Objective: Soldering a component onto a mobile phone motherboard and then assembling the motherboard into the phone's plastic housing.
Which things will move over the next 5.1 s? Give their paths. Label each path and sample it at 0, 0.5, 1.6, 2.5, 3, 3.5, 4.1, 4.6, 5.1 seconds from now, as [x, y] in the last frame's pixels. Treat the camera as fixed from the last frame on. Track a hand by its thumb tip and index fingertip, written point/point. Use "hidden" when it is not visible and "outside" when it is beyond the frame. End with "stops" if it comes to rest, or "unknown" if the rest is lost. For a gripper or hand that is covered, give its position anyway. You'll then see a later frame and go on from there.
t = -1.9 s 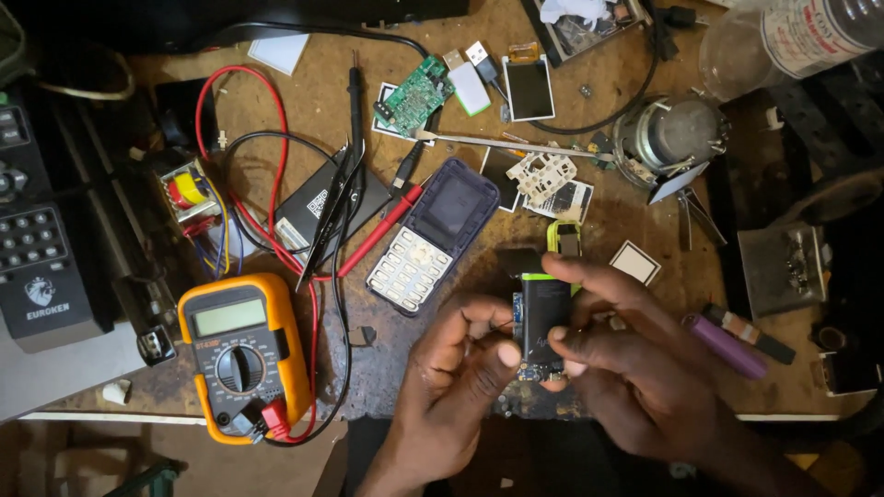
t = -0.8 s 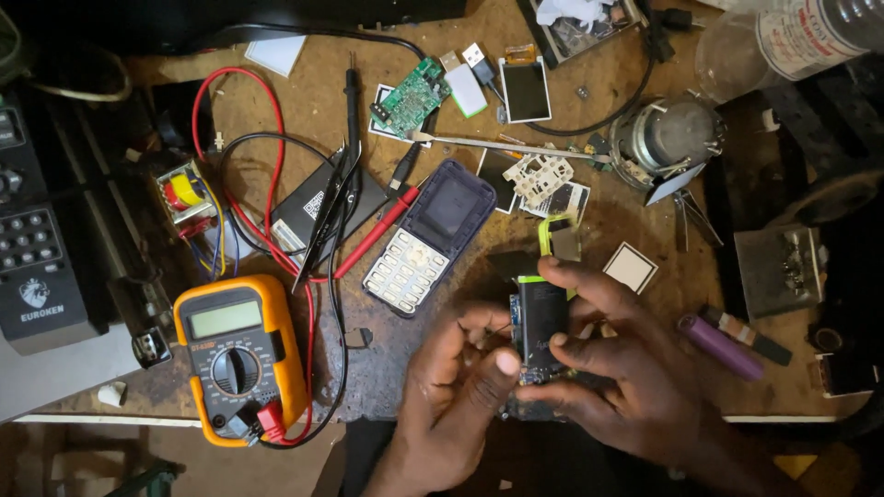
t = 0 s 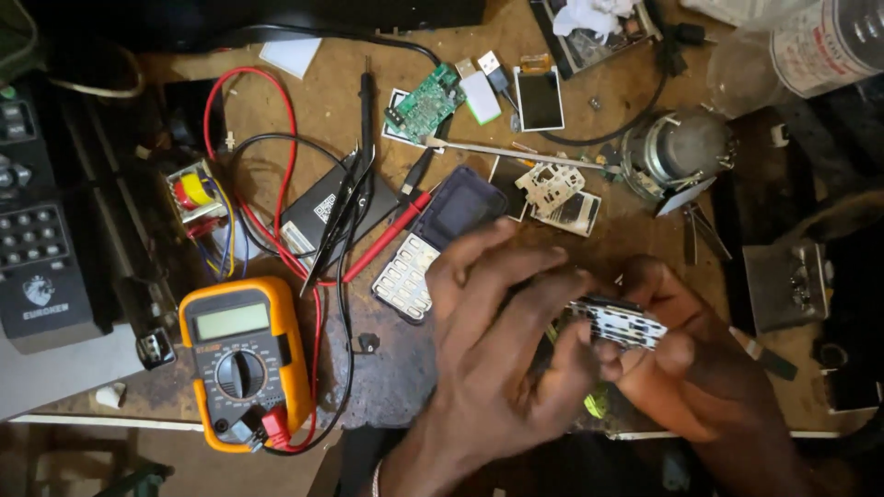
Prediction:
phone motherboard with attached screen: [617, 324] [610, 329] [605, 335] stops
black phone battery with green stripe: [612, 304] [605, 308] [598, 314] stops
left hand: [579, 321]/[588, 286] [575, 317]/[591, 288] [564, 316]/[594, 299] stops
right hand: [669, 349]/[634, 306] [657, 359]/[629, 316] [641, 361]/[628, 322] [636, 363]/[631, 324] [639, 363]/[631, 326] [638, 368]/[632, 326] [635, 366]/[630, 328] stops

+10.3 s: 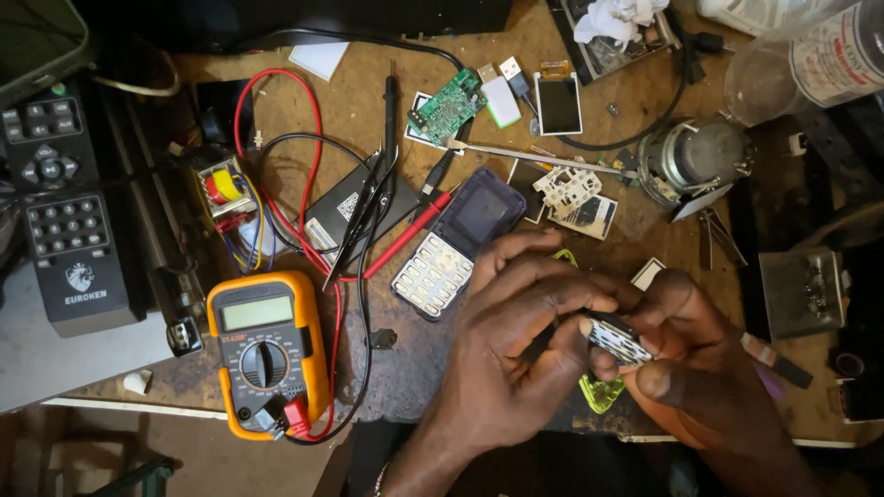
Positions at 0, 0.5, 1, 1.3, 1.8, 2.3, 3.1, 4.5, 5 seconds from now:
phone motherboard with attached screen: [619, 341] [596, 337] [518, 387] [520, 386] [504, 379] stops
black phone battery with green stripe: [615, 322] [602, 327] [528, 357] [526, 353] [500, 353] [500, 353] [500, 353] outside outside
left hand: [581, 318]/[610, 303] [549, 317]/[568, 281] [493, 390]/[516, 383] [504, 418]/[519, 393] [511, 468]/[514, 432] [482, 471]/[501, 436] [500, 486]/[507, 449] outside outside
right hand: [644, 369]/[644, 336] [614, 405]/[635, 339] [510, 413]/[525, 363] [513, 421]/[531, 371] [581, 371]/[593, 354] [597, 423]/[606, 390] [518, 366]/[511, 338] outside outside

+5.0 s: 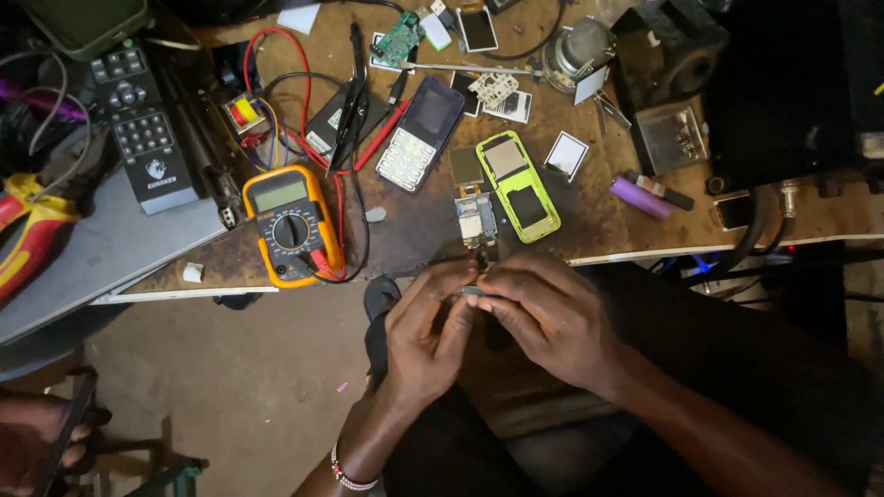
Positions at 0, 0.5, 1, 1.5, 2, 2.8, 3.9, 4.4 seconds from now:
black phone battery with green stripe: [475, 290] [477, 292] [481, 292] [475, 289] [479, 286] [517, 255] hidden hidden
left hand: [473, 293]/[477, 269] [472, 294]/[478, 268] [472, 293]/[476, 269] [474, 292]/[478, 269] [469, 288]/[471, 267] [472, 283]/[470, 264] [482, 291]/[484, 262] [461, 278]/[471, 255]
right hand: [485, 297]/[472, 279] [486, 297]/[477, 289] [483, 302]/[475, 281] [490, 291]/[476, 280] [481, 298]/[479, 271] [532, 246]/[520, 218] [502, 252]/[492, 238] [491, 261]/[481, 243]

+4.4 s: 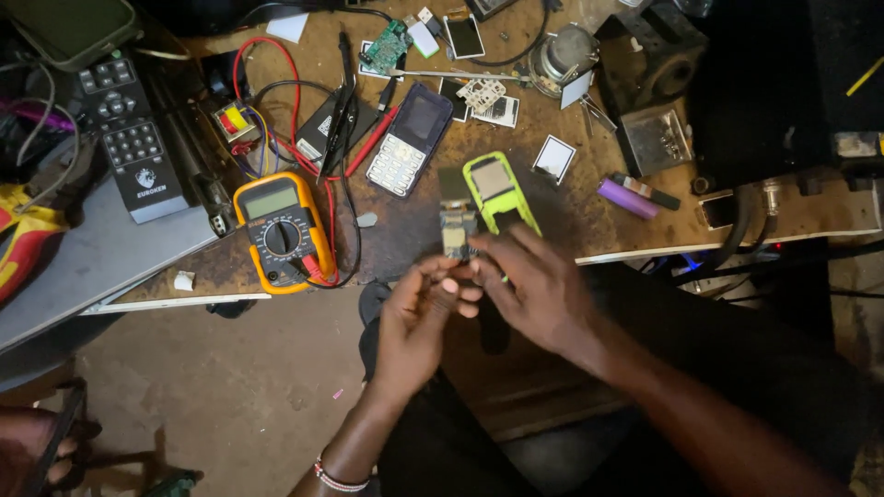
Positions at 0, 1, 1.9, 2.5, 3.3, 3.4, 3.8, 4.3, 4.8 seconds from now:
phone motherboard with attached screen: [459, 232] [449, 256] [452, 261] stops
black phone battery with green stripe: hidden hidden hidden hidden [536, 234] [532, 233] [504, 218] [473, 226] [472, 229]
lime green phone housing: [500, 200] [483, 230] [480, 235] [488, 232] stops
left hand: [450, 281]/[460, 258] [435, 278]/[434, 268] [441, 281]/[437, 268] [440, 280]/[435, 264] [440, 277]/[440, 245] [438, 277]/[439, 239] [435, 280]/[442, 235] [437, 281]/[447, 236] [437, 278]/[453, 238]
right hand: [480, 263]/[469, 246] [493, 258]/[497, 231] [492, 259]/[497, 241] [491, 267]/[482, 264] [531, 230]/[517, 195] [524, 237]/[508, 196] [502, 221]/[498, 182] [481, 216]/[474, 185] [479, 224]/[468, 196]

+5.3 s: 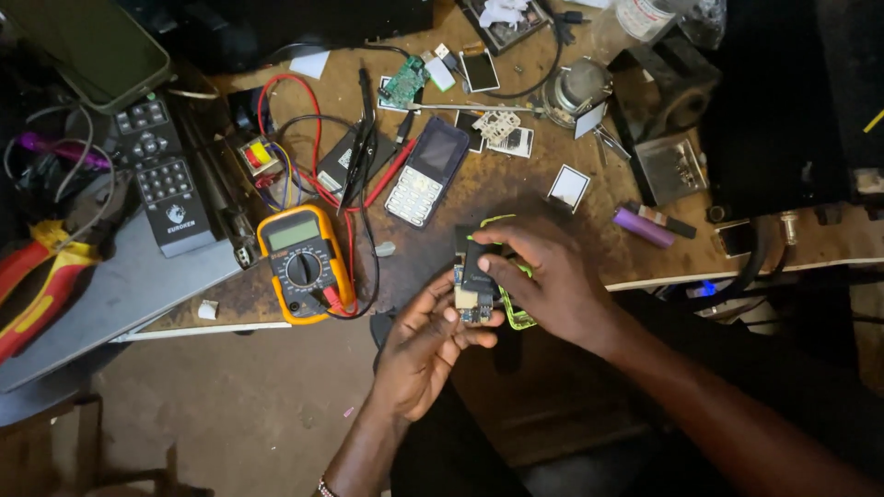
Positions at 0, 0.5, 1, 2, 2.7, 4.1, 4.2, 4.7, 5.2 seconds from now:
phone motherboard with attached screen: [471, 295] [477, 307] stops
black phone battery with green stripe: [481, 265] [478, 279] stops
left hand: [453, 311]/[466, 268] [460, 316]/[469, 271] [460, 314]/[473, 271] [463, 316]/[473, 275] [469, 318]/[473, 274] [461, 317]/[466, 273] stops
right hand: [486, 261]/[476, 239] [481, 275]/[468, 255] [483, 277]/[468, 258] [481, 280]/[480, 272] [494, 295]/[482, 291] [483, 338]/[486, 303] [483, 335]/[485, 302] [481, 322]/[488, 302] [483, 324]/[482, 291]

